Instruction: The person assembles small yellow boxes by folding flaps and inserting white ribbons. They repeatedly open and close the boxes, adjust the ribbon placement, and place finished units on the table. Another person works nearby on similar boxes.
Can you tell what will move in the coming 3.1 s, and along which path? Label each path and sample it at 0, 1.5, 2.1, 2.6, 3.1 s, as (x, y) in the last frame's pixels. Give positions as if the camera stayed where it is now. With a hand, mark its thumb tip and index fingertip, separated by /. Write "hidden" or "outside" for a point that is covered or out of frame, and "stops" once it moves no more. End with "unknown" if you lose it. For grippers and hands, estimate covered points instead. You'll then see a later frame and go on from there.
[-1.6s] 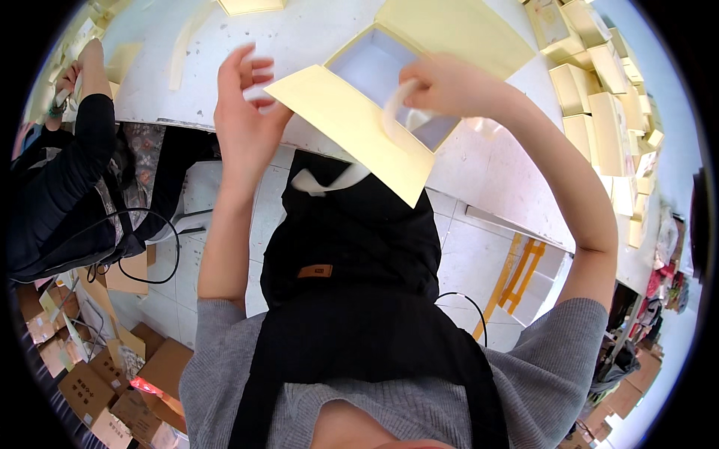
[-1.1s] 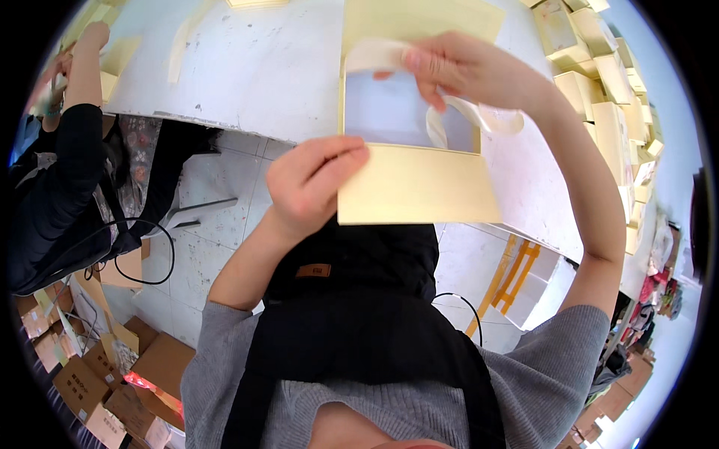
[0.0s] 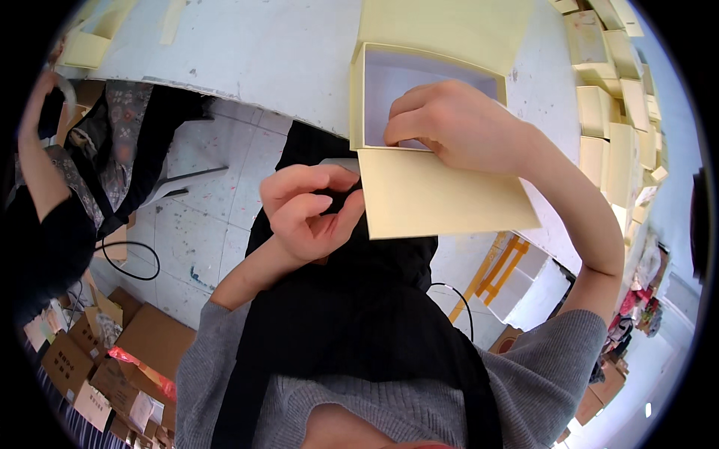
yellow gift box: (433, 107) outside outside stops
white satin ribbon: (343, 166) (252, 131) (215, 61) stops
yellow gift box: hidden outside (441, 13) (424, 98) (437, 89)
left hand: (369, 198)/(361, 187) (230, 27)/(225, 19) (409, 65)/outside (387, 152)/(419, 59) (389, 150)/(398, 65)
right hand: (422, 141)/(403, 142) outside (519, 25)/(524, 8) (445, 44)/(451, 32) (495, 131)/(520, 123)

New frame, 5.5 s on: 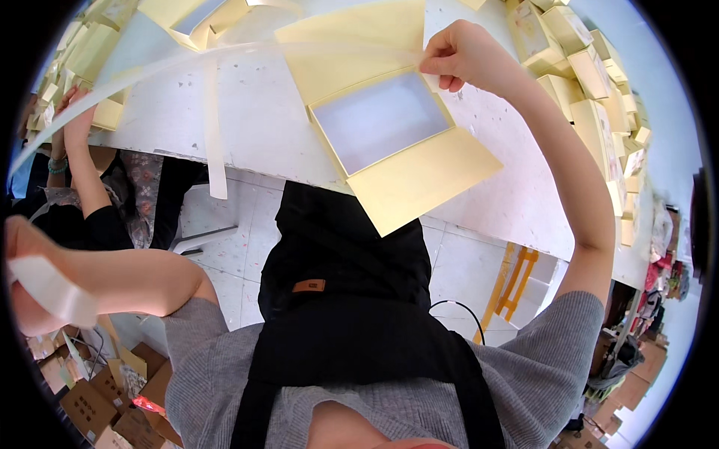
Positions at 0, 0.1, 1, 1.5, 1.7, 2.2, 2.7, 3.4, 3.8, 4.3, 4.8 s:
yellow gift box: (380, 121) (380, 121) (417, 154) (416, 154) (416, 154) (414, 151) (384, 104) (380, 101) (383, 97) (378, 99) (378, 99)
white satin ribbon: (202, 56) (257, 68) (325, 222) (327, 217) (328, 217) (327, 217) (400, 66) (367, 70) (337, 69) (366, 64) (347, 71)
right hand: (420, 63)/(433, 71) (416, 63)/(430, 72) (442, 108)/(435, 107) (446, 116)/(437, 116) (448, 116)/(439, 117) (448, 117)/(445, 118) (428, 126)/(444, 125) (412, 126)/(431, 131) (427, 93)/(436, 78) (406, 71)/(419, 72) (370, 53)/(379, 55)

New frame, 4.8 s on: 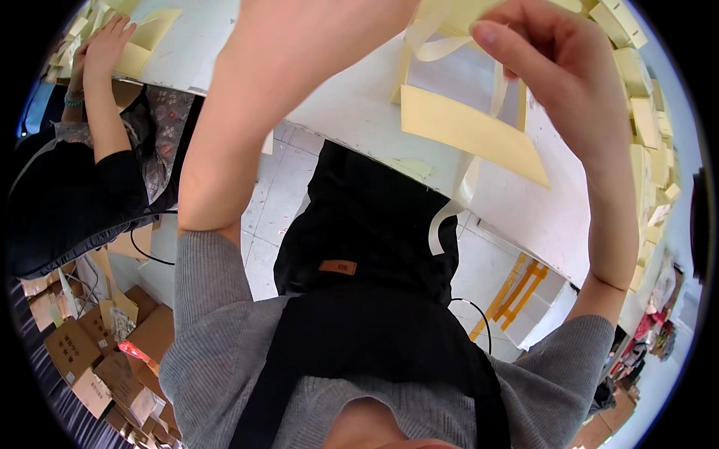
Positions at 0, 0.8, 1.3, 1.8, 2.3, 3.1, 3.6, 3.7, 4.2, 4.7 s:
yellow gift box: (463, 88) (465, 88) (461, 127) (460, 142) (460, 141) stops
white satin ribbon: (444, 47) (465, 56) (429, 88) (434, 135) (437, 133) (438, 130) (443, 132) (441, 135) (436, 138) (431, 129)
left hand: outside (406, 111)/(406, 106) (417, 177)/(424, 171) (420, 180)/(426, 181) (421, 178)/(429, 176) (421, 179)/(428, 175) (423, 180)/(426, 179) (422, 178)/(427, 180) (422, 179)/(426, 181) (425, 177)/(418, 178)
right hand: (481, 37)/(478, 42) (461, 15)/(440, 45) (452, 108)/(446, 108) (450, 112)/(435, 108) (450, 110)/(435, 107) (451, 117)/(434, 110) (458, 108)/(442, 105) (455, 110)/(440, 108) (450, 113)/(433, 108) (445, 128)/(435, 125)

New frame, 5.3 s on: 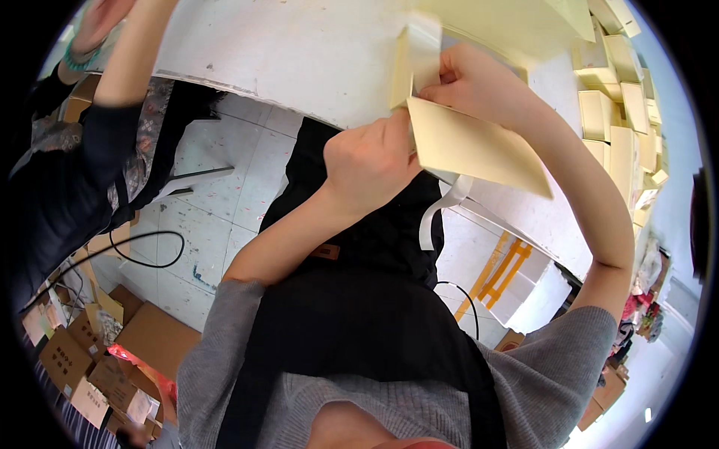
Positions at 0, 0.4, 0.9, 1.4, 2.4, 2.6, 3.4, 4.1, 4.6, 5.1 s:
yellow gift box: (466, 95) (484, 111) outside hidden hidden hidden hidden hidden hidden hidden
white satin ribbon: (425, 54) (465, 51) (248, 59) hidden hidden hidden hidden hidden hidden hidden
yellow gift box: hidden outside outside outside (435, 97) (431, 73) (481, 149) (446, 117) (451, 113) (446, 93)
white satin ribbon: hidden hidden hidden hidden hidden hidden hidden hidden (451, 112) (420, 83)
left hand: (428, 133)/(410, 126) (404, 142)/(402, 138) (277, 193)/(270, 160) outside (416, 161)/(389, 80) (394, 130)/(390, 66) (420, 134)/(496, 112) (417, 161)/(437, 147) (394, 208)/(414, 191) (455, 225)/(454, 187)
right hand: (432, 97)/(427, 96) (445, 98)/(454, 73) (335, 12)/outside unknown

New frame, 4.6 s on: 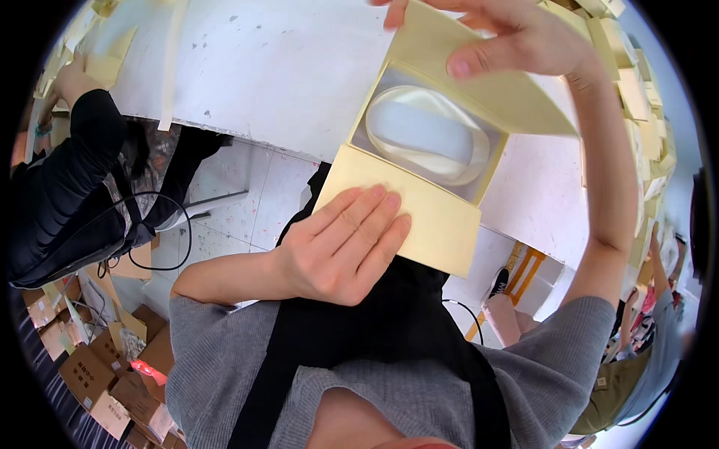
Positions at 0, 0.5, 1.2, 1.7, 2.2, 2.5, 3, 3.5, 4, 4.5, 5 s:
yellow gift box: (425, 137) (423, 115) (424, 121) (424, 121) (424, 121) (423, 137) (419, 137) (421, 122) (421, 105) (428, 97) (428, 97)
white satin ribbon: (427, 135) (395, 111) (431, 104) (408, 78) (430, 69) (418, 127) (430, 136) (425, 121) (413, 101) (464, 106) (495, 84)
left hand: (382, 229)/(398, 212) (440, 240)/(434, 205) (416, 60)/(414, 61) (379, 5)/(373, 24) (364, 161)/(388, 136) (402, 207)/(416, 193) (409, 211)/(424, 196) (398, 187)/(405, 172) (461, 177)/(467, 158) (412, 293)/(407, 284) (411, 292)/(407, 286)
right hand: (438, 52)/(398, 16) (432, 105)/(431, 93) (434, 94)/(442, 87) (465, 16)/(474, 21) (467, 87)/(482, 94) (462, 107)/(464, 100) (485, 121)/(479, 117) (479, 123)/(476, 119) (470, 117)/(471, 115) (473, 67)/(476, 68) outside

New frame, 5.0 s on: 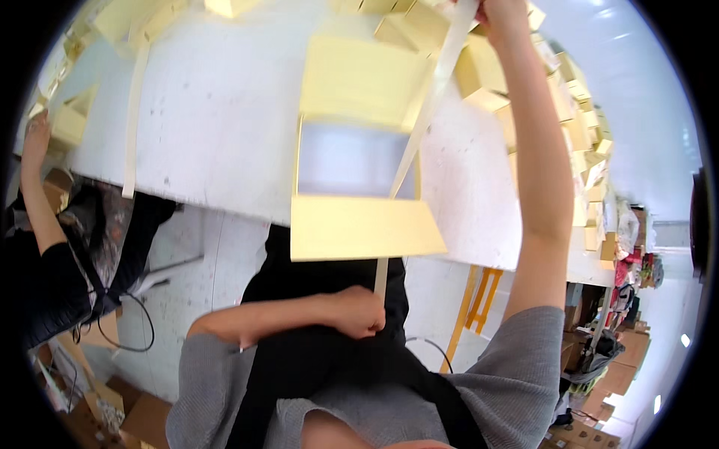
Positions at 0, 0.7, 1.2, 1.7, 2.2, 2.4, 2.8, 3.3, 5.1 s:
yellow gift box: (357, 159) (367, 169) (372, 187) (370, 188) (369, 184) (370, 184) (369, 178) (369, 181) (316, 96)
white satin ribbon: (418, 135) (355, 181) (358, 195) (349, 193) (355, 191) (354, 192) (353, 196) (344, 197) (300, 118)
left hand: (369, 336)/(365, 330) (313, 219)/(312, 206) (317, 239)/(321, 232) (318, 240)/(320, 232) (317, 239)/(321, 230) (317, 239)/(320, 231) (316, 236)/(321, 223) (315, 240)/(319, 226) (246, 293)/(236, 276)
right hand: outside (385, 169)/(368, 165) (368, 179)/(352, 177) (361, 177)/(344, 175) (372, 171)/(350, 174) (370, 174)/(349, 175) (369, 173)/(350, 180) (357, 179)/(337, 182) (323, 169)/(308, 147)

